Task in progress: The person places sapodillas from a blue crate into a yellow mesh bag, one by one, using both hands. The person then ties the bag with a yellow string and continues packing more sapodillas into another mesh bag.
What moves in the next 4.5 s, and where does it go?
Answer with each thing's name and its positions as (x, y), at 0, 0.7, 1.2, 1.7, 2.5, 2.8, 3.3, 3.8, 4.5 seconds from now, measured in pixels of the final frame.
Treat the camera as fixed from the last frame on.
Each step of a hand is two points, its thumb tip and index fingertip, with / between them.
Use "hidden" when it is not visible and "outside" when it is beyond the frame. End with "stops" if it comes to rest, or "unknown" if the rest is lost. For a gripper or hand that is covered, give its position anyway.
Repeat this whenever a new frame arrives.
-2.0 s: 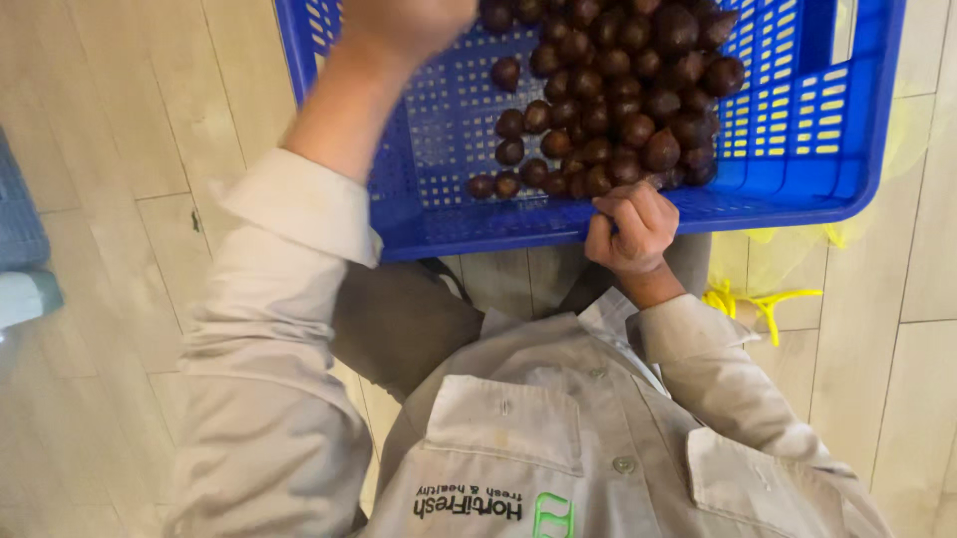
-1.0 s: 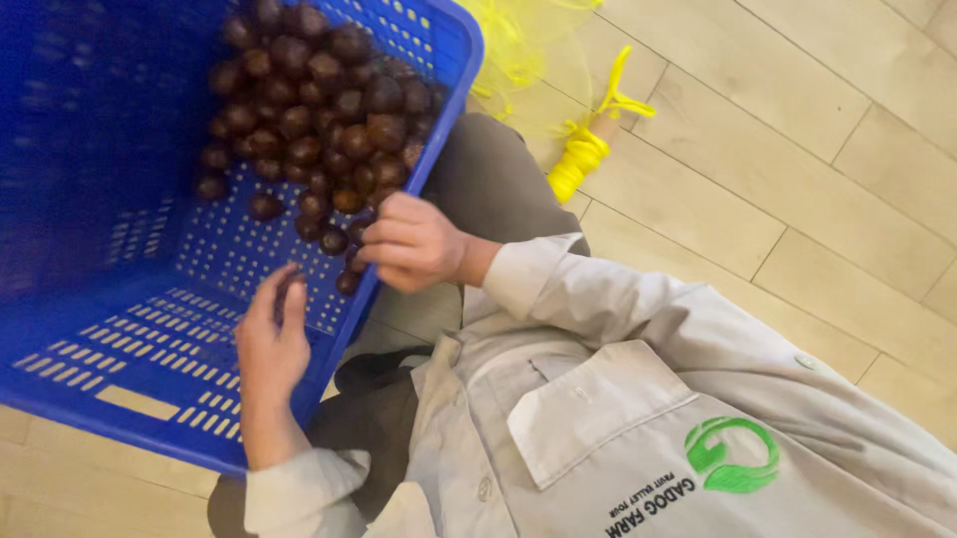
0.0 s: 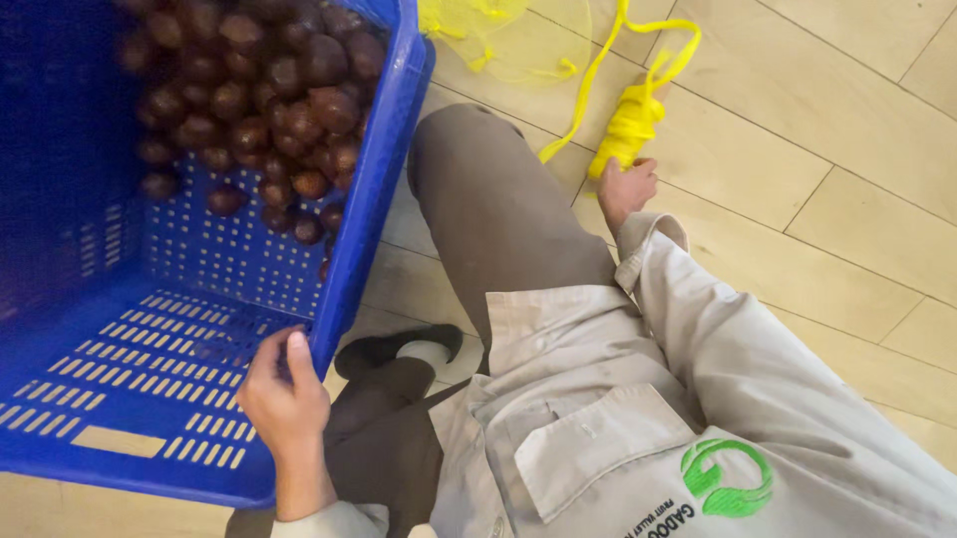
blue plastic crate: (172, 247) (146, 263) (191, 248) (96, 476) stops
cardboard tube wrapped in yellow mesh: (628, 129) (631, 110) (623, 112) (468, 238) (412, 300) (500, 165) (474, 183) stops
bundle of yellow and orange mesh bags: hidden hidden hidden (469, 199) (423, 275) (365, 280) (415, 294) (399, 255) (384, 299)
orange mesh strip: hidden hidden hidden hidden hidden hidden hidden (432, 215) (385, 287)
left hand: (293, 333)/(294, 328) (291, 332)/(292, 332) (276, 340)/(282, 334) (431, 289)/(404, 277) (430, 298)/(386, 267) (349, 310)/(319, 298) (364, 332)/(366, 301) (364, 311)/(371, 294) (417, 330)/(347, 317)
right hand: (610, 152)/(646, 148) (608, 115)/(674, 65) (588, 126)/(642, 81) (472, 194)/(485, 143) (458, 241)/(443, 193) (540, 159)/(527, 95) (511, 142)/(514, 99) (428, 263)/(422, 237) (419, 298)/(406, 260)

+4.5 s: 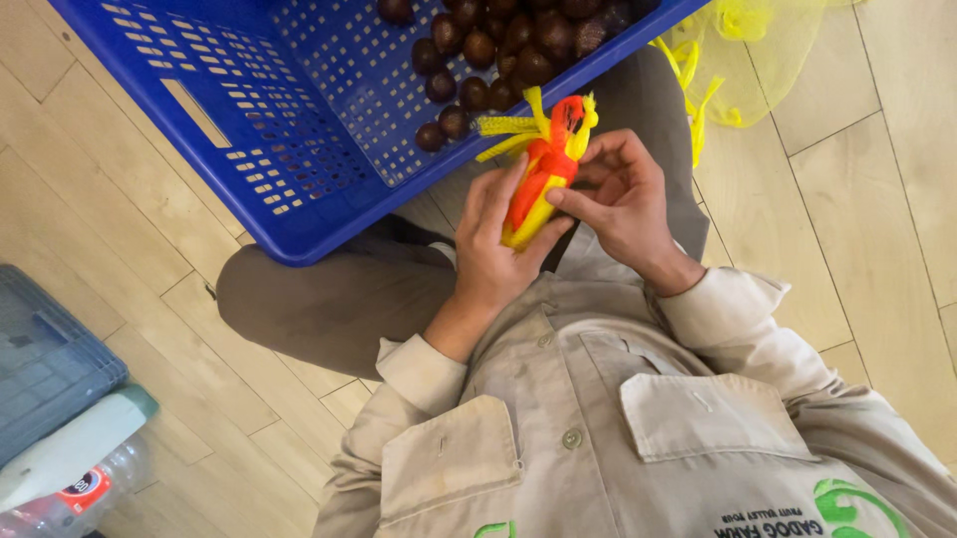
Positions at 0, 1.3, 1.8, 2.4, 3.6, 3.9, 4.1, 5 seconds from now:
bundle of yellow and orange mesh bags: (544, 170) (547, 216) (545, 218) (537, 213) (587, 243) (671, 173) (635, 176) (469, 210)
orange mesh strip: (555, 161) (559, 191) (545, 190) (470, 215) (515, 188) (433, 199) (490, 184) (466, 194)
left hand: (555, 212)/(520, 158) (518, 196)/(512, 185) (495, 189)/(501, 181) (411, 198)/(476, 200) (477, 187)/(496, 189) (441, 185)/(454, 194) (493, 198)/(482, 192) (342, 336)/(317, 315)
right hand: (561, 194)/(581, 155) (571, 217)/(584, 183) (570, 216)/(569, 190) (564, 212)/(560, 164) (665, 252)/(637, 195) (714, 198)/(711, 148) (694, 189)/(688, 136) (523, 202)/(513, 180)

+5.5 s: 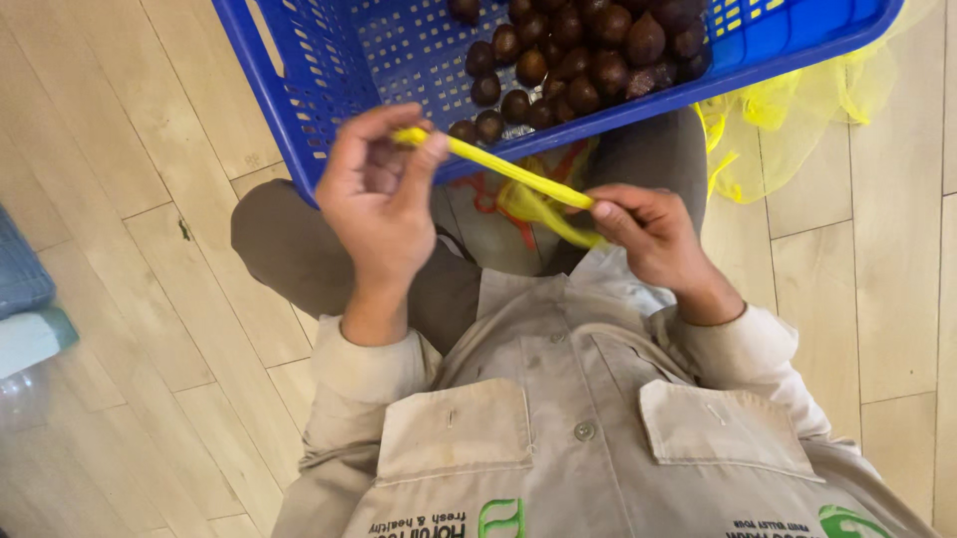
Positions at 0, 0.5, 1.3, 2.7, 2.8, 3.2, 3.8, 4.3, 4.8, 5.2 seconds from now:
yellow mesh bag: (508, 170) (502, 130) (558, 161) (504, 87) (527, 71) (601, 19) (602, 16) (608, 22) (616, 30) (603, 36)
brown sapodilla: hidden hidden hidden hidden hidden hidden hidden outside (515, 29) (481, 14)
left hand: (431, 141)/(410, 121) (340, 96)/(277, 72) (552, 179)/(551, 167) (377, 27)/(360, 77) (394, 40)/(371, 86) (495, 26)/(471, 42) (518, 29)/(518, 6) outside outside outside
right hand: (588, 208)/(572, 210) (667, 158)/(675, 143) (606, 186)/(635, 170) (638, 87)/(643, 45) (619, 100)/outside (644, 40)/outside (668, 18)/outside (664, 22)/outside (662, 20)/outside (654, 20)/outside

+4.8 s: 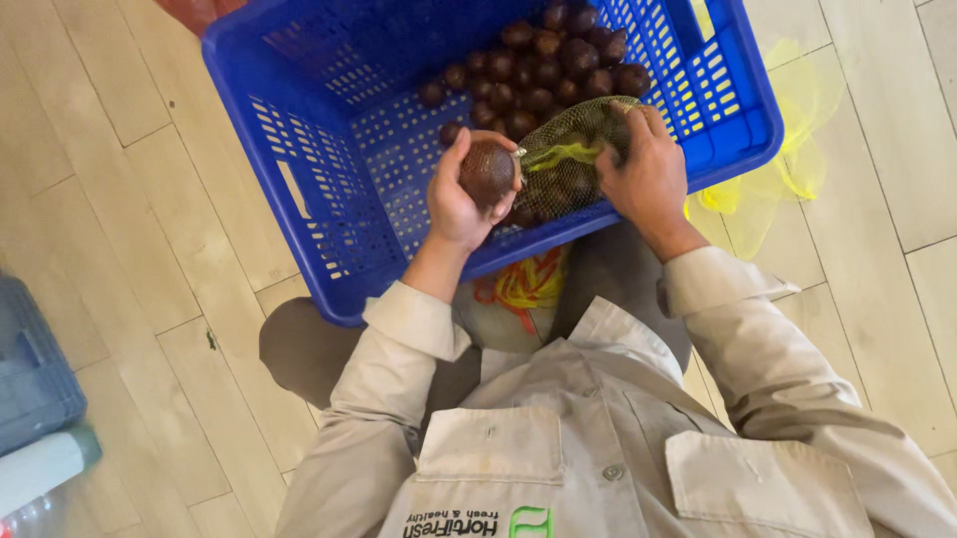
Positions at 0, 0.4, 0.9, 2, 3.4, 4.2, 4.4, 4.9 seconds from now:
yellow mesh bag: (571, 157) (562, 161) (571, 161) (567, 152) (574, 150) (573, 147) (575, 149) (571, 132)
brown sapodilla: (487, 170) (460, 163) (515, 178) hidden hidden hidden hidden hidden
brown sapodilla: hidden hidden hidden hidden (488, 199) (468, 213) (475, 218) (608, 130)
left hand: (464, 138)/(504, 148) (416, 148)/(460, 120) (533, 174)/(522, 130) (458, 122)/(455, 115) (506, 206)/(490, 155) (455, 197)/(483, 187) (464, 194)/(488, 193) (618, 146)/(598, 103)
right hand: (606, 148)/(618, 109) (600, 147)/(611, 111) (603, 149)/(608, 116) (630, 162)/(620, 99) (629, 152)/(621, 92) (628, 152)/(619, 92) (629, 155)/(619, 94) (628, 151)/(628, 86)

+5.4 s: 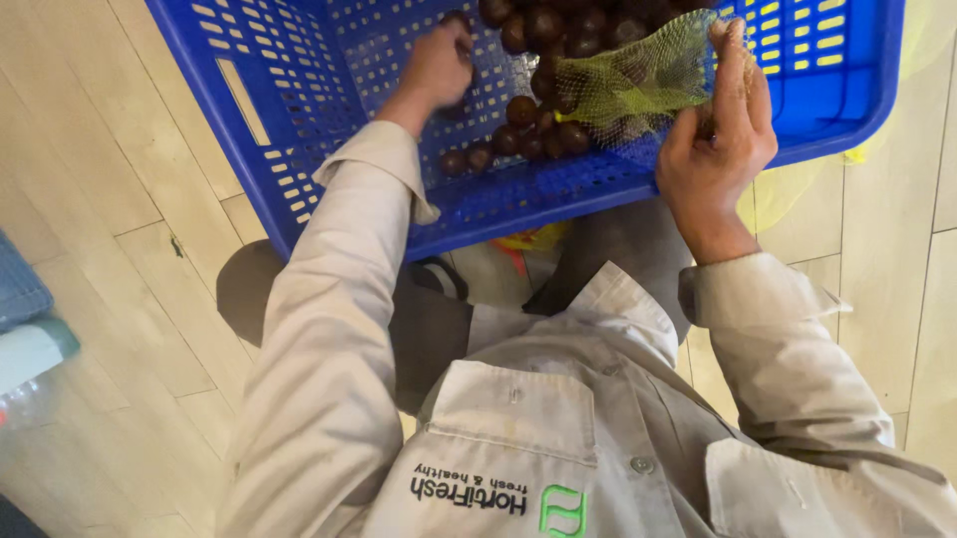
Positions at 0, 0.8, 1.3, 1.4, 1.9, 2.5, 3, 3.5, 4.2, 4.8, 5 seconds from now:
yellow mesh bag: (632, 87) (637, 74) (626, 78) (626, 76) (631, 80) (625, 65) (612, 102) (616, 99) (619, 94) (611, 101) (611, 99)
brown sapodilla: hidden (510, 93) (498, 138) (503, 132) (521, 128) hidden hidden hidden hidden hidden hidden
brown sapodilla: hidden hidden hidden hidden hidden (449, 103) (449, 103) (490, 62) (535, 125) (536, 196) (544, 196)
left hand: (467, 51)/(468, 32) (511, 59)/(526, 72) (479, 79)/(507, 105) (470, 88)/(504, 104) (517, 95)/(540, 91) (662, 71)/(656, 5) (432, 51)/(414, 34) (505, 73)/(500, 48) (556, 93)/(536, 83) (576, 170)/(522, 154) (587, 174)/(517, 162)
right hand: (707, 105)/(739, 24) (697, 110)/(719, 27) (691, 97)/(716, 12) (691, 94)/(717, 7) (695, 92)/(721, 7) (704, 102)/(730, 13) (705, 112)/(713, 29) (700, 114)/(701, 48) (688, 98)/(690, 27) stops

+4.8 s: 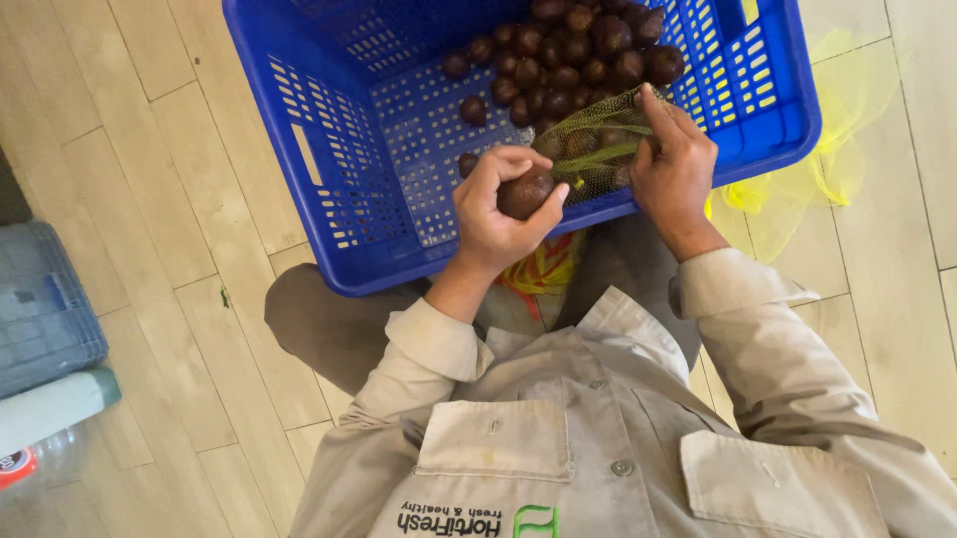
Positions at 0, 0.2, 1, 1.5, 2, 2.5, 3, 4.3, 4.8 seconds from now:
yellow mesh bag: (594, 146) (594, 145) (596, 142) (607, 140) (596, 153) (604, 149) (598, 148) (631, 148) (611, 135)
brown sapodilla: (525, 191) (531, 191) (529, 171) (619, 135) hidden hidden hidden hidden hidden
brown sapodilla: (470, 166) (470, 166) (470, 166) (470, 166) (470, 166) (483, 169) (535, 107) (612, 156) (608, 163)
left hand: (562, 186)/(517, 171) (571, 189)/(513, 177) (534, 170)/(539, 139) (632, 119)/(643, 120) (470, 105)/(475, 111) (501, 189)/(494, 167) (532, 104)/(554, 98) (611, 136)/(611, 145) (618, 147)/(610, 148)
right hand: (654, 138)/(644, 86) (654, 140)/(643, 86) (654, 136)/(645, 81) (669, 129)/(661, 80) (668, 139)/(652, 101) (663, 144)/(650, 106) (658, 139)/(646, 96) (602, 173)/(622, 148) (599, 185)/(618, 152)

